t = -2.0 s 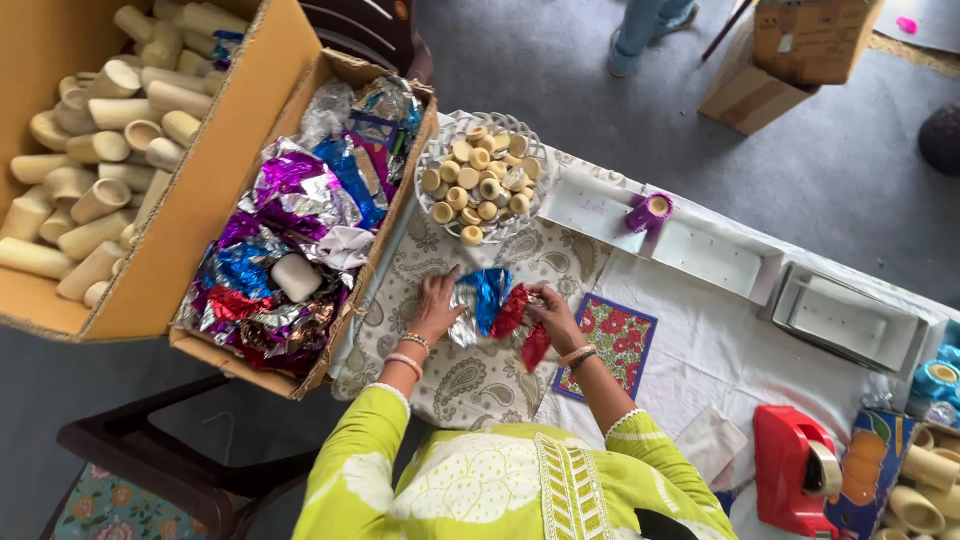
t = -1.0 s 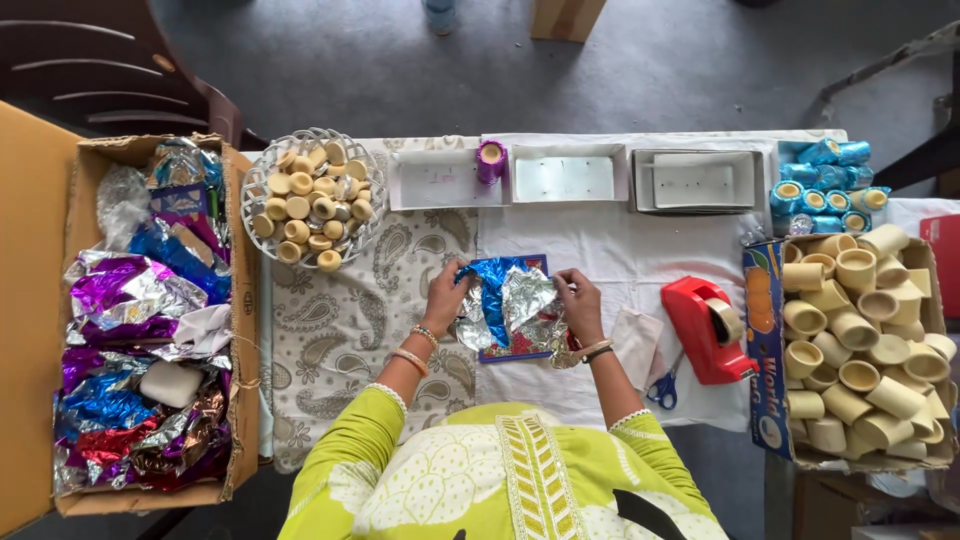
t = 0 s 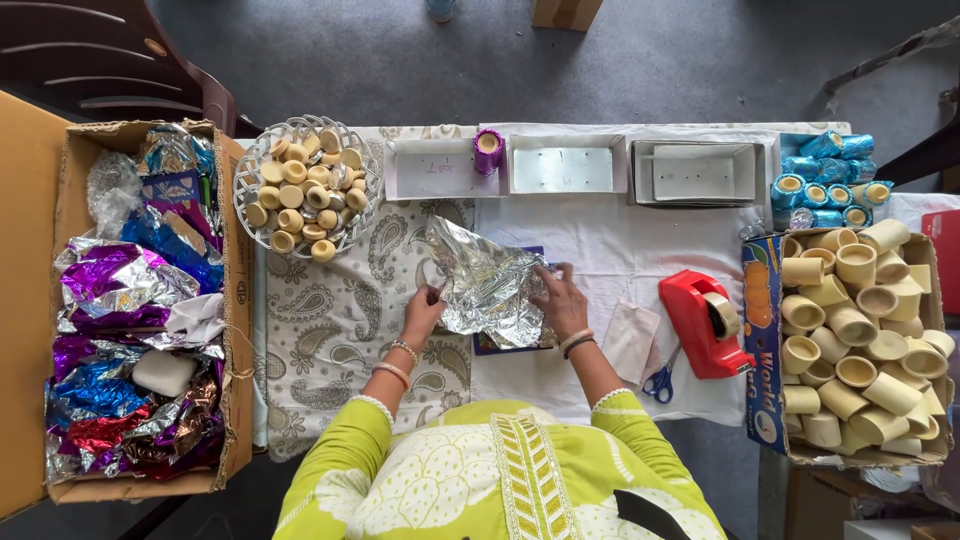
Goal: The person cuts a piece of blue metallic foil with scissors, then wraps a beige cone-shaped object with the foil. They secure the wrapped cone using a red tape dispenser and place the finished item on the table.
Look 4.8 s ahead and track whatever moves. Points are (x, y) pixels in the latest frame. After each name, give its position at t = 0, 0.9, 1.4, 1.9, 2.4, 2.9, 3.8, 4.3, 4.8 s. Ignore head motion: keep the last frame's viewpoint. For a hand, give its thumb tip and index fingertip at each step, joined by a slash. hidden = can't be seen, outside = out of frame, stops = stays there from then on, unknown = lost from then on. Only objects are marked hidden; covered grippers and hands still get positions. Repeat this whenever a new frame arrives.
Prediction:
blue and silver foil sheet: (486, 285) (513, 291) (521, 288) (516, 280) (511, 289) stops
red foil scrap: hidden (590, 335) (590, 335) (590, 335) (590, 335) (592, 307) (150, 274) hidden hidden
left hand: (445, 303)/(440, 296) (481, 304)/(469, 278) (498, 352)/(514, 331) (461, 322)/(468, 316) (522, 312)/(524, 274) (511, 312)/(499, 278) (179, 285)/(149, 292) (244, 285)/(246, 285) (250, 266)/(245, 274)
right hand: (525, 299)/(534, 270) (556, 294)/(546, 268) (560, 289)/(550, 267) (579, 282)/(568, 259) (569, 297)/(559, 259) (601, 283)/(603, 259) (518, 299)/(515, 286) (534, 305)/(529, 293) (578, 289)/(577, 279)

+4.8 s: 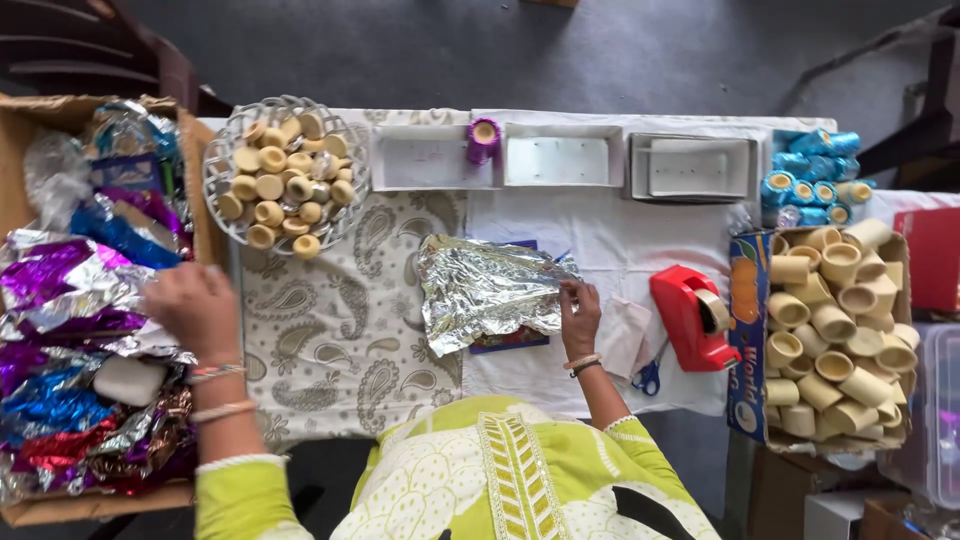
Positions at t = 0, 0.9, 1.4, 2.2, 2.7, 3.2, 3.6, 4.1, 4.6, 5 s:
blue and silver foil sheet: (494, 293) (505, 272) (504, 268) (497, 258) (492, 268) (499, 286) (511, 276) (499, 272) (495, 301) (497, 283)
left hand: (217, 272)/(211, 281) (500, 309)/(492, 251) (490, 288)/(487, 255) (442, 319)/(449, 311) (445, 346)/(441, 344) (499, 275)/(507, 255) (487, 259)/(480, 233) (455, 245)/(455, 240) (452, 251)/(450, 232) (456, 277)/(456, 271)
right hand: (563, 290)/(562, 281) (572, 233)/(574, 235) (531, 299)/(529, 284) (561, 287)/(569, 275) (572, 277)/(578, 273) (569, 277)/(581, 276) (612, 286)/(614, 285) (549, 292)/(550, 281) (553, 280)/(548, 274) (561, 265)/(548, 258)

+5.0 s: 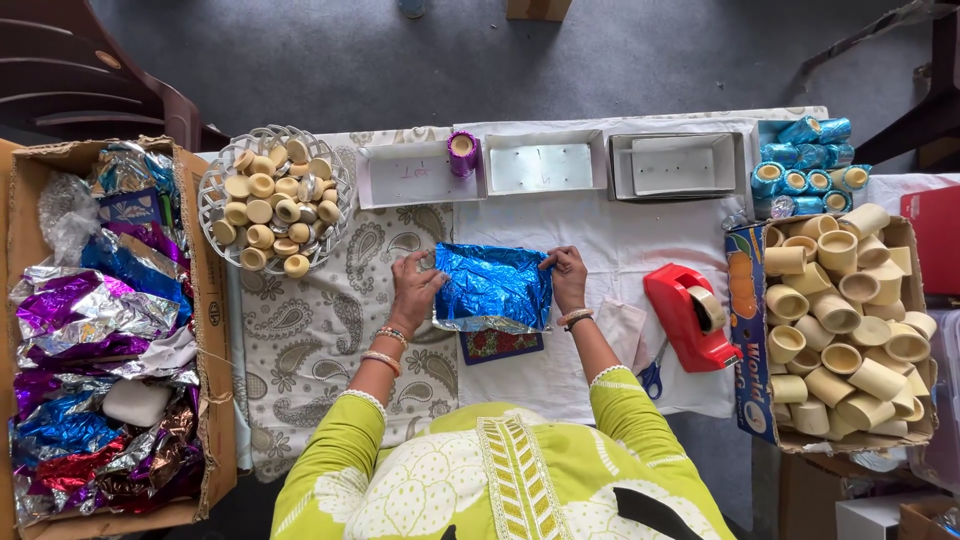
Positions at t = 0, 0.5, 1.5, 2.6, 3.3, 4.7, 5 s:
left hand: (450, 283)/(450, 278) (466, 329)/(484, 305) (474, 326)/(473, 317) (461, 323)/(435, 251) (437, 267)/(443, 245) (453, 263)/(455, 253) (436, 256)/(438, 251)
right hand: (556, 268)/(542, 262) (550, 253)/(546, 244) (545, 301)/(546, 283) (518, 312)/(546, 253) (500, 320)/(507, 257) stops

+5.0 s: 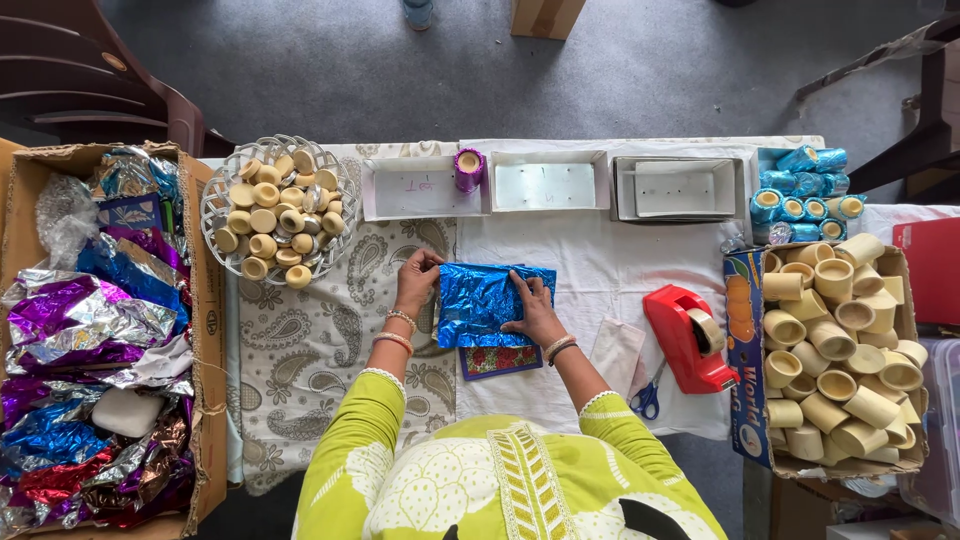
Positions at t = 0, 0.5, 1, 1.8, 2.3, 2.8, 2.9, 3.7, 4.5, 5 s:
blue and silver foil sheet: (494, 305) (493, 304) (493, 301) (498, 301) (497, 301) (494, 294) (493, 295) (503, 309) (486, 292) (470, 297)
floral card with blue border: (498, 357) (498, 357) (498, 357) (498, 357) (512, 349) (516, 303) stops
left hand: (441, 266)/(443, 261) (417, 253)/(418, 252) (482, 314)/(464, 266) (491, 279)/(492, 255) (484, 278)/(480, 263) (482, 273)/(488, 255) (482, 275)/(489, 258) (469, 267)/(461, 238) (515, 283)/(507, 272) (488, 286)/(486, 274)
right hand: (502, 333)/(511, 269) (502, 332)/(511, 268) (509, 330)/(529, 264) (534, 319)/(559, 257) (537, 358)/(549, 342) (550, 334)/(565, 319) (551, 320)/(571, 302) (536, 287)/(538, 282) (649, 395)/(663, 383) (644, 412)/(642, 387)

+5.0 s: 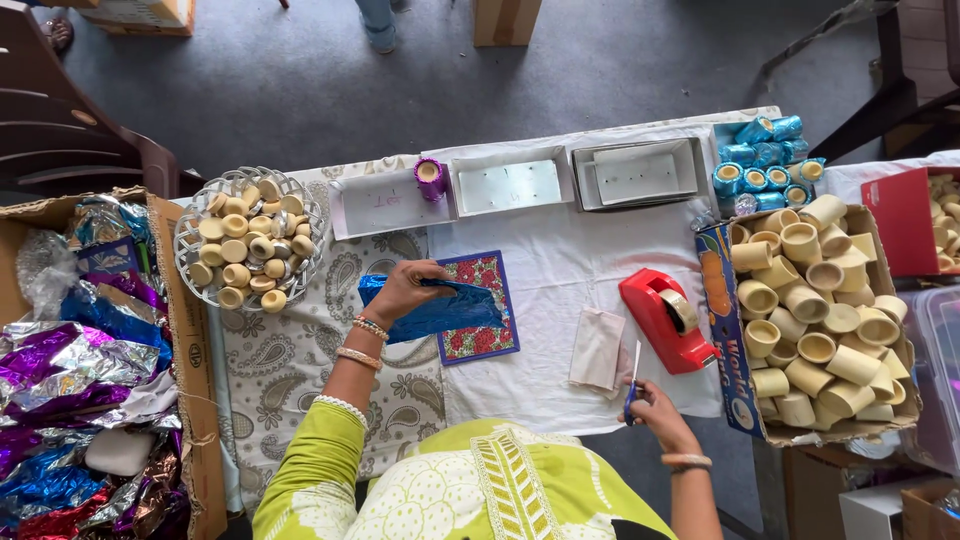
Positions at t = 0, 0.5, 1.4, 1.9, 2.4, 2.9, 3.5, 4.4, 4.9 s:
blue and silver foil sheet: (434, 306) (436, 312) (431, 307) (432, 297) (439, 301) (446, 307) (462, 312) (469, 336) (467, 333)
blue-handled scissors: (633, 388) (544, 358) (527, 340) (525, 345) (523, 341) (521, 339) (516, 334) (509, 332) (508, 331)
left hand: (450, 294)/(447, 282) (449, 306)/(453, 294) (460, 310)/(465, 298) (467, 314)/(469, 303) (474, 317)/(477, 305) (469, 327)/(475, 303) (470, 320)/(468, 306) (465, 317)/(467, 300) (469, 323)/(469, 298)
right hand: (626, 404)/(624, 380) (563, 375)/(541, 364) (542, 363)/(528, 350) (541, 375)/(527, 351) (536, 374)/(526, 351) (532, 376)/(526, 354) (528, 372)/(526, 350) (523, 372)/(513, 347) (516, 369)/(511, 345)

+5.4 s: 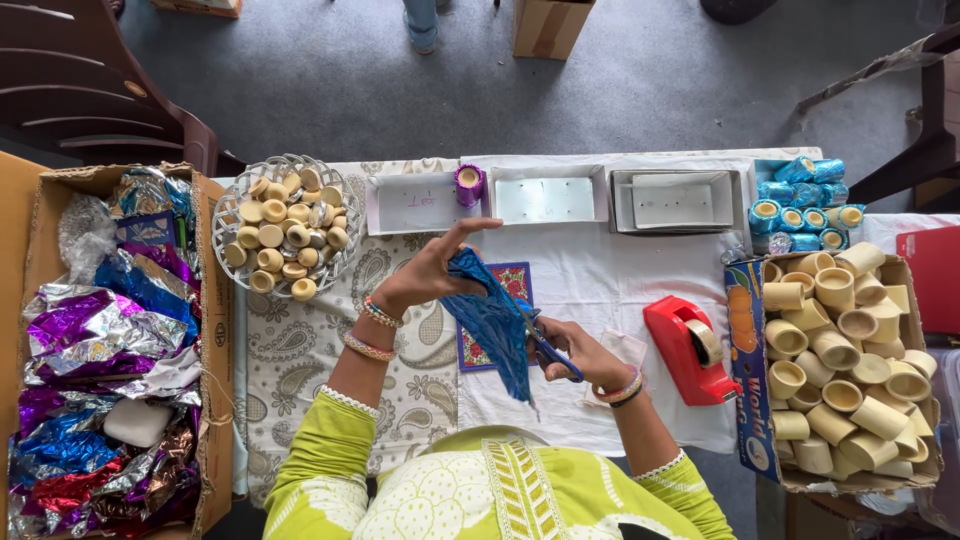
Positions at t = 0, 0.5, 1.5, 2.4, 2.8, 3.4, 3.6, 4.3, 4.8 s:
blue and silver foil sheet: (492, 318) (505, 321) (507, 340) (496, 307) (469, 313) (432, 320) (433, 331) (390, 272) (408, 300)
blue-handled scissors: (538, 336) (538, 333) (536, 323) (603, 327) (592, 337) stops
small silver and blue foil piece: hidden hidden hidden hidden hidden (362, 335) (345, 318) (332, 319) (297, 308)
left hand: (483, 296)/(499, 223) (494, 303)/(517, 232) (505, 315)/(537, 241) (475, 277)/(473, 237) (457, 293)/(450, 281) (358, 333)/(354, 316) (306, 318)/(303, 303) (373, 317)/(361, 289) (346, 303)/(337, 283)
right hand: (552, 379)/(529, 349) (551, 375)/(521, 343) (538, 363)/(519, 332) (584, 333)/(605, 310) (499, 301)/(507, 269) (440, 307)/(444, 290) (425, 303)/(419, 288) (387, 248)/(391, 257) (406, 262)/(408, 275)

